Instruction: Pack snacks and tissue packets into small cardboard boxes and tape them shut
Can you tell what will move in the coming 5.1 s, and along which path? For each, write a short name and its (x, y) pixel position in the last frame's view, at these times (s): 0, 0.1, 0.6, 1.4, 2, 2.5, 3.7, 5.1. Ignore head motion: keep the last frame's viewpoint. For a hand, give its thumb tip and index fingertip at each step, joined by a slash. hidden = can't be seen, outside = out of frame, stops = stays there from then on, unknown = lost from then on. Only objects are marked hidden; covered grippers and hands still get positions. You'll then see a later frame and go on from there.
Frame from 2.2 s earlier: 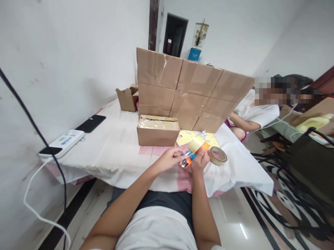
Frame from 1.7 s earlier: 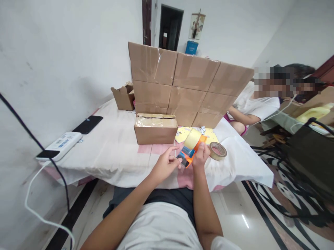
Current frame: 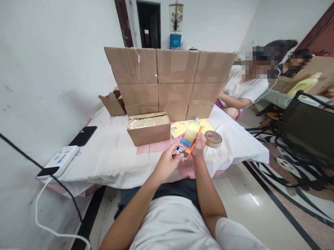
orange and blue tape dispenser: (189, 140) (190, 139) (191, 142) (193, 143) (190, 143) (187, 144) (185, 145) (181, 138)
left hand: (182, 154)/(183, 147) (182, 155)/(182, 145) (184, 159)/(180, 149) (187, 159)/(180, 153) (184, 159)/(178, 151) (182, 162)/(176, 152) (179, 161)/(175, 151) (146, 146)/(149, 150)
right hand: (199, 132)/(194, 140) (201, 131)/(195, 139) (204, 131)/(198, 140) (207, 132)/(200, 139) (204, 129)/(197, 133) (202, 129)/(196, 136) (198, 129)/(191, 135) (181, 126)/(183, 131)

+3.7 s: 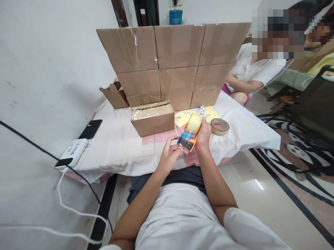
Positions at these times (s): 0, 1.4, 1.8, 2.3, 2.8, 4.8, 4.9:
orange and blue tape dispenser: (190, 133) (187, 127) stops
left hand: (185, 149)/(180, 139) (151, 136)/(154, 140) (150, 137)/(154, 139) (147, 122)/(139, 108) (150, 121)/(142, 108) (156, 122)/(155, 114) (156, 122)/(155, 114)
right hand: (204, 116)/(197, 123) (186, 114)/(188, 120) (169, 133)/(169, 130) (155, 110)/(157, 111) (151, 113)/(153, 110) unknown

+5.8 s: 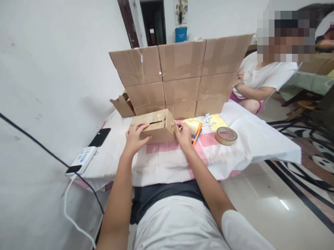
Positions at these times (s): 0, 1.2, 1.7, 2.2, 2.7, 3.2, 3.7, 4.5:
small taped cardboard box: (155, 126) (149, 126) (148, 129) (149, 130) (155, 132) stops
small white sticker: (180, 128) (164, 125) (158, 130) (157, 134) (160, 143) (162, 147) stops
left hand: (151, 135)/(149, 125) (138, 138)/(135, 127) (136, 141)/(134, 129) (131, 138)/(136, 129) (160, 144)/(139, 131) (162, 148)/(146, 138) (162, 149)/(146, 139) (160, 150)/(144, 139)
right hand: (177, 126)/(175, 126) (165, 129)/(159, 125) (156, 132)/(157, 131) (157, 134)/(159, 132) (160, 142)/(165, 126) (163, 147)/(165, 134) (164, 147)/(164, 136) (163, 146)/(163, 139)

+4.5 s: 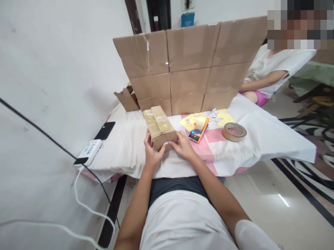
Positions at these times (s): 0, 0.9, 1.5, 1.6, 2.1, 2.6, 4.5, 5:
small taped cardboard box: (160, 128) (262, 105) (257, 100) stops
small cardboard box with notched flaps: (127, 99) (127, 99) (127, 99) (127, 99) (127, 99) (124, 95) hidden (174, 133)
pink and white tissue packets: hidden hidden hidden hidden (137, 100) (137, 97) (117, 99) (222, 75)
small white sticker: (166, 143) (230, 120) (261, 109) stops
left hand: (165, 145)/(150, 134) (266, 115)/(270, 101) (263, 111)/(262, 98) (241, 108)/(237, 108) (127, 107)/(114, 104) (133, 103)/(118, 100) unknown
right hand: (169, 141)/(169, 134) (269, 120)/(276, 115) (266, 125)/(268, 122) (269, 125)/(265, 128) (175, 99)/(174, 102) (133, 101)/(141, 96) (126, 94)/(128, 93) (230, 76)/(232, 57)

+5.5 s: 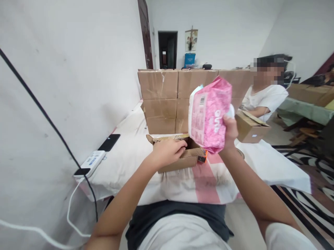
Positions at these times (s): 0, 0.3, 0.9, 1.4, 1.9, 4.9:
small cardboard box with notched flaps: (177, 154) (178, 163) (178, 163) (178, 163) (178, 163) (175, 156)
pink and white tissue packets: (194, 119) (176, 124) (175, 137) (178, 131) (177, 130) (178, 144)

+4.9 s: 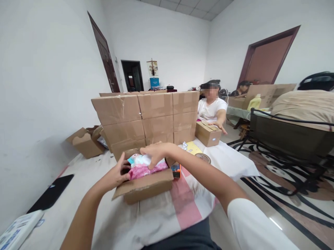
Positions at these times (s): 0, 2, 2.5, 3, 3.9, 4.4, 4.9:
small cardboard box with notched flaps: (146, 181) (147, 176) (151, 174) (148, 173) (152, 172) (151, 174) (152, 175)
left hand: (134, 170)/(127, 151) (100, 180)/(98, 167) (115, 189)/(127, 167) (124, 196)/(123, 167) (148, 173)/(151, 162) (153, 176)/(151, 162) (153, 176)/(151, 163)
right hand: (150, 170)/(143, 157) (166, 147)/(162, 144) (176, 152)/(169, 145) (167, 156)/(158, 155) (167, 151)/(162, 156) (172, 155)/(172, 157) (174, 158)/(174, 153)

